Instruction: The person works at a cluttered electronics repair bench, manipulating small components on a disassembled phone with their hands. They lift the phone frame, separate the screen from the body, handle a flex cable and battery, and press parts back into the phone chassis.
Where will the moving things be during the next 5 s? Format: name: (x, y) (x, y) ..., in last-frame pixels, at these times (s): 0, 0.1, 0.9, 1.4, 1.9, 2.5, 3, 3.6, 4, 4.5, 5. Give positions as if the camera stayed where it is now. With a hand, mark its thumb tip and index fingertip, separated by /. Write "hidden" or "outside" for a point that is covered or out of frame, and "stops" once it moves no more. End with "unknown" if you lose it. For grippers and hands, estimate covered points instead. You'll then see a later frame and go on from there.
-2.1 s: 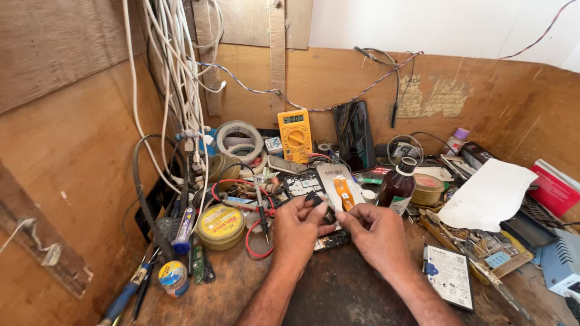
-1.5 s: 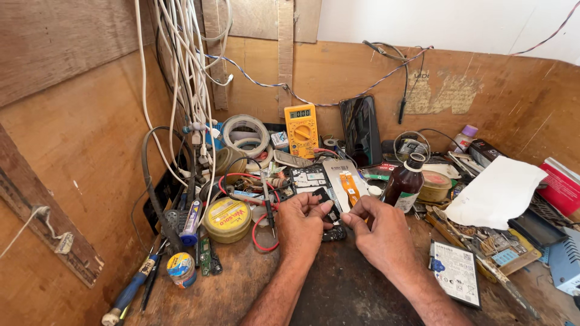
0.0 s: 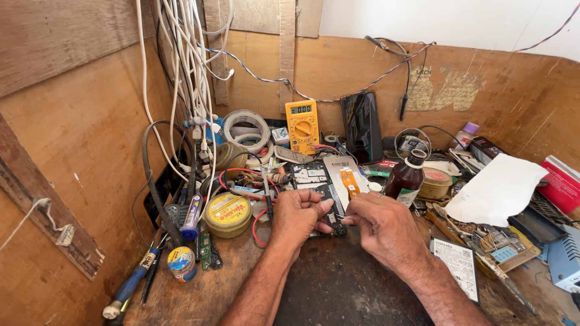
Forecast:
small black phone speaker module: (328, 207) (327, 207) (327, 209) (324, 208) (322, 208) (323, 206) (319, 198) stops
left hand: (330, 202)/(328, 203) (329, 201)/(329, 203) (328, 203)/(326, 203) (326, 202)/(323, 204) (324, 201)/(323, 204) (325, 202)/(325, 204) (320, 192)/(319, 198) stops
right hand: (354, 219)/(354, 217) (353, 217)/(352, 216) (353, 218)/(351, 216) (348, 217)/(347, 218) (347, 216)/(345, 217) (345, 215)/(344, 213) (356, 205)/(359, 210) (345, 209)/(345, 215) (343, 209)/(344, 214) stops

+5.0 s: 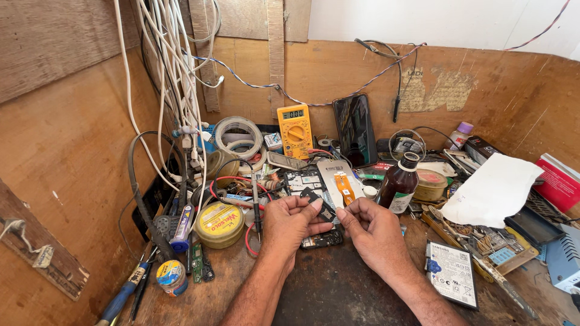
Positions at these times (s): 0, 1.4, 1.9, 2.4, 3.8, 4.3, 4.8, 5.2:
small black phone speaker module: (318, 205) (319, 203) (337, 211) (345, 213) (323, 204) (325, 208) stops
left hand: (318, 200)/(317, 203) (316, 198)/(325, 198) (329, 201)/(335, 200) (331, 204)/(333, 194) (325, 208)/(323, 187) (323, 211)/(327, 201) stops
right hand: (339, 212)/(342, 220) (353, 202)/(348, 213) (354, 204)/(352, 213) (365, 200)/(365, 208) (359, 199)/(346, 193) (346, 207)/(349, 219) (345, 210)/(347, 214) (346, 211)/(348, 214)

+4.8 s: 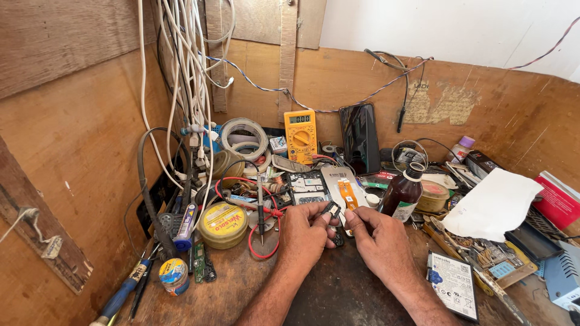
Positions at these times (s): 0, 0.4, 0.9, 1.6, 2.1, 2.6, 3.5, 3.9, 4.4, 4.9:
left hand: (327, 215)/(331, 205) (328, 215)/(334, 205) (327, 214)/(335, 204) (327, 214)/(335, 203) (328, 214)/(334, 201) (329, 216)/(335, 204) (327, 219)/(335, 211) (329, 220)/(337, 211) (329, 220)/(338, 214) (327, 217)/(331, 221)
right hand: (349, 214)/(350, 218) (350, 216)/(350, 218) (351, 215)/(352, 216) (356, 208)/(353, 219) (354, 210)/(352, 224) (354, 211)/(353, 228) (348, 222)/(353, 223) (359, 231)/(360, 225) (361, 229)/(361, 224) (350, 236)/(352, 232)

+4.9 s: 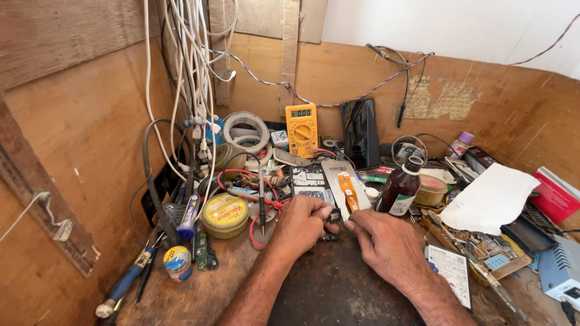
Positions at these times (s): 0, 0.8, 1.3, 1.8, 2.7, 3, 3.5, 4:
left hand: (328, 210)/(332, 214) (323, 214)/(322, 214) (322, 211)/(319, 214) (320, 208)/(312, 221) (321, 205)/(320, 217) (322, 206)/(321, 217) (323, 207)/(318, 224) (322, 207)/(318, 212)

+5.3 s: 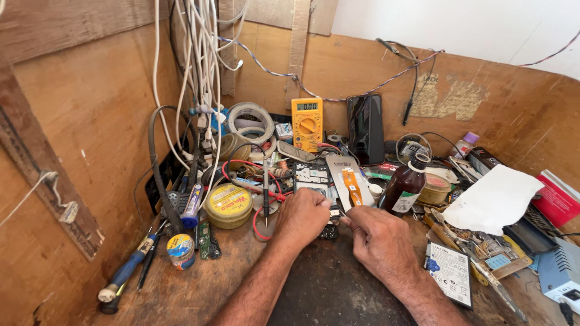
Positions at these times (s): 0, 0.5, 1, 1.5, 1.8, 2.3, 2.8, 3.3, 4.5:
left hand: (329, 203)/(321, 213) (329, 200)/(325, 217) (329, 200)/(332, 215) (329, 200)/(334, 215) (329, 200)/(332, 216) (330, 200)/(329, 213) (330, 200)/(333, 213) (335, 206)/(334, 222) (334, 206)/(331, 226)
right hand: (352, 224)/(351, 220) (348, 216)/(350, 215) (349, 215)/(351, 214) (349, 215)/(350, 213) (350, 215)/(351, 213) (349, 211)/(351, 209) (360, 215)/(367, 207) (348, 220)/(347, 212) (349, 207)/(345, 209)

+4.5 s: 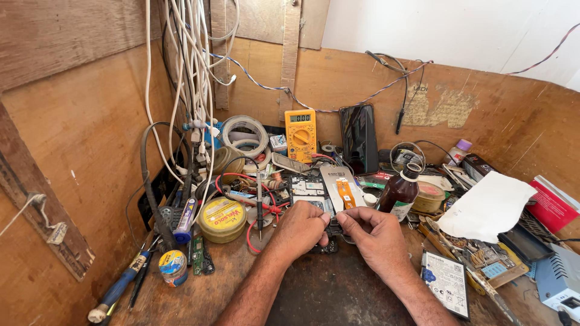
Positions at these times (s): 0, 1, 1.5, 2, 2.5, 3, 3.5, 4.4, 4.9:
left hand: (327, 217)/(325, 237) (328, 217)/(326, 237) (330, 220)/(326, 238) (328, 219)/(326, 233) (329, 212)/(331, 220) (332, 219)/(335, 219) (330, 220)/(334, 220) (336, 207)/(336, 207) (335, 211)/(335, 213)
right hand: (342, 218)/(339, 219) (338, 224)/(340, 220) (341, 222)/(341, 221) (342, 221)/(342, 216) (346, 225)/(347, 218) (347, 227)/(348, 222) (348, 225)/(349, 221) (349, 220)/(347, 204) (353, 216)/(346, 204)

